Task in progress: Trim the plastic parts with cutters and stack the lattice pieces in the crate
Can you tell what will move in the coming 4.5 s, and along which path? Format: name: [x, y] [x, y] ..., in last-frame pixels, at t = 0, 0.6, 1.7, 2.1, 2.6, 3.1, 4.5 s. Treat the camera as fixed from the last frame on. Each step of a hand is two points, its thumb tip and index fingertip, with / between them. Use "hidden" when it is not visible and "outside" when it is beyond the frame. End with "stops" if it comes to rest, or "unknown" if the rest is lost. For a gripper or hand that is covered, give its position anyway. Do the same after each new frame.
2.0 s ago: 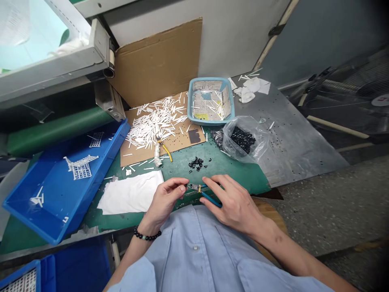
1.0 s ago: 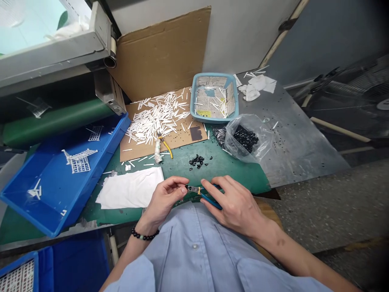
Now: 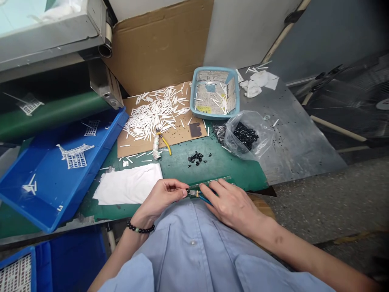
blue-handled cutters: [200, 195] [212, 186] [203, 185] [202, 186] [201, 190] [206, 187] [202, 181]
small black plastic part: hidden hidden [190, 179] [189, 182] [190, 187] hidden hidden
left hand: [189, 192]/[188, 189] [185, 170]/[183, 175] [191, 180]/[189, 177] [190, 183]/[189, 180] [191, 187]/[190, 184] [184, 174]/[185, 176] [190, 174]/[191, 173]
right hand: [207, 198]/[202, 189] [211, 191]/[210, 180] [206, 190]/[205, 177] [204, 191]/[203, 179] [204, 196]/[203, 183] [207, 193]/[207, 183] [204, 185]/[204, 173]

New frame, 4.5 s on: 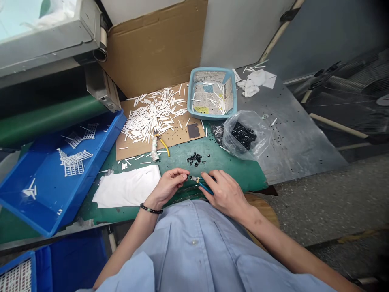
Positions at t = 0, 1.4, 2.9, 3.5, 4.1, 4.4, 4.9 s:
small black plastic part: hidden hidden hidden hidden hidden [190, 161] [190, 171]
left hand: [188, 175]/[189, 174] [184, 163]/[184, 168] [193, 174]/[188, 178] [193, 177]/[188, 180] [193, 161]/[192, 165] [191, 163]/[191, 165] [190, 171]/[190, 170]
right hand: [203, 186]/[202, 174] [206, 189]/[207, 179] [204, 187]/[205, 175] [206, 188]/[205, 182] [209, 185]/[209, 176] [208, 186]/[209, 177] [206, 186]/[206, 175]

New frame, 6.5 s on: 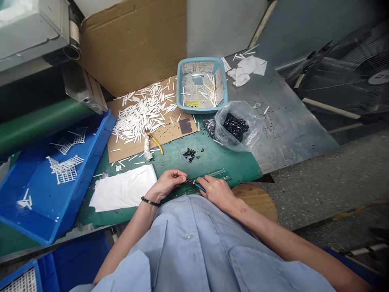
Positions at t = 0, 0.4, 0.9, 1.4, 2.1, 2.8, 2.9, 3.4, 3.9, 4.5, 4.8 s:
blue-handled cutters: [196, 184] [201, 184] [196, 184] [197, 185] [233, 175] [227, 176] [225, 175] [196, 177] [194, 177] [197, 178] [203, 175]
small black plastic part: hidden hidden hidden hidden [186, 153] [178, 156] [177, 157] [182, 169] [183, 172] hidden hidden
left hand: [188, 178]/[187, 177] [185, 177]/[185, 176] [187, 180]/[187, 179] [188, 181]/[188, 178] [185, 153]/[185, 153] [180, 153]/[178, 158] [179, 155]/[178, 159] [181, 170]/[184, 167] [183, 172]/[184, 170] [183, 172]/[184, 170] [183, 156]/[182, 161]
right hand: [199, 188]/[199, 183] [201, 186]/[201, 177] [199, 188]/[199, 178] [204, 188]/[200, 183] [239, 181]/[237, 172] [230, 179]/[229, 168] [226, 179]/[225, 168] [199, 181]/[197, 171] [198, 181]/[196, 172] [203, 181]/[199, 175] [206, 178]/[204, 171]

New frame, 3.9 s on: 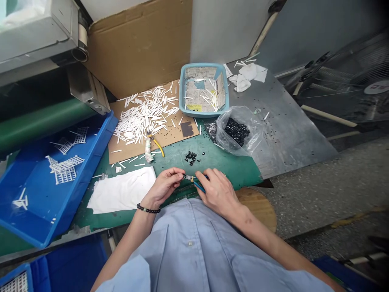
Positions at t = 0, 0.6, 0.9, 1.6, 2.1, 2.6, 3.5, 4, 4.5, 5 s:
blue-handled cutters: [195, 181] [197, 182] [204, 178] [203, 177] [198, 180] [198, 183] [209, 155] [198, 153] [195, 165] [194, 177]
small black plastic part: hidden hidden hidden [187, 165] [185, 176] [187, 180] hidden hidden hidden hidden
small black plastic part: hidden hidden hidden hidden hidden hidden hidden hidden [171, 160] [175, 168]
left hand: [184, 176]/[185, 174] [184, 175]/[185, 173] [184, 159]/[182, 165] [187, 166]/[186, 167] [186, 177]/[183, 179] [188, 181]/[184, 183] [185, 156]/[186, 160] [187, 152]/[187, 154] [173, 160]/[171, 161] [176, 170]/[174, 169]
right hand: [198, 185]/[197, 175] [203, 185]/[200, 179] [207, 181]/[205, 175] [206, 180]/[205, 172] [201, 184]/[199, 174] [204, 185]/[200, 179] [212, 161]/[208, 153] [202, 158]/[200, 152] [200, 170]/[194, 163] [198, 180]/[193, 173]

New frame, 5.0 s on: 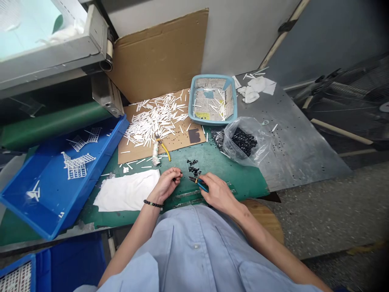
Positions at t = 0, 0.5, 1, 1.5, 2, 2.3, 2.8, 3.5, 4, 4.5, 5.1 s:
blue-handled cutters: [199, 183] [197, 185] [198, 187] [197, 187] [196, 189] [200, 187] [207, 183] [205, 182] [201, 183] [199, 186] [206, 183]
small black plastic part: [181, 173] [183, 178] [184, 180] [185, 181] [186, 185] hidden hidden hidden hidden hidden hidden
small black plastic part: hidden hidden hidden hidden hidden hidden [190, 162] [189, 170] [190, 177] [189, 182] hidden
left hand: [182, 175]/[180, 173] [183, 180]/[182, 177] [184, 181]/[184, 178] [186, 182]/[186, 180] [186, 185]/[187, 183] [181, 181]/[183, 179] [190, 160]/[188, 162] [189, 171]/[188, 170] [190, 180]/[190, 176] [190, 183]/[189, 181] [187, 168]/[187, 172]
right hand: [203, 187]/[199, 179] [203, 189]/[197, 179] [204, 189]/[200, 181] [202, 191]/[198, 182] [203, 191]/[199, 189] [205, 190]/[201, 183] [210, 185]/[207, 178] [206, 184]/[205, 176] [205, 186]/[202, 178] [205, 188]/[201, 184] [208, 185]/[206, 179]

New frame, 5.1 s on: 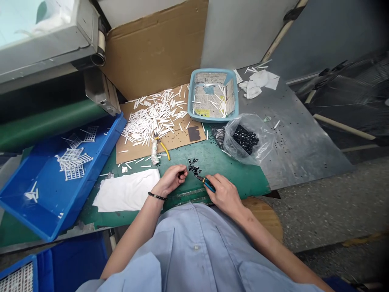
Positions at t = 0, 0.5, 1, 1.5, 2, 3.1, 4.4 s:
blue-handled cutters: [207, 182] [209, 181] [204, 181] [199, 181] [199, 183] [211, 181] [208, 175]
small black plastic part: hidden [189, 161] [186, 172] [188, 177] [188, 178] hidden hidden
small black plastic part: hidden hidden hidden hidden hidden [193, 161] [190, 170]
left hand: [187, 167]/[186, 171] [188, 161]/[190, 161] [186, 172]/[185, 170] [187, 178]/[187, 175] [188, 179]/[188, 176] [193, 163]/[193, 162] [191, 173]/[188, 175]
right hand: [208, 185]/[206, 178] [210, 183]/[208, 176] [206, 184]/[203, 176] [202, 184]/[199, 175] [201, 186]/[199, 177] [213, 183]/[211, 178] [212, 180]/[210, 171]

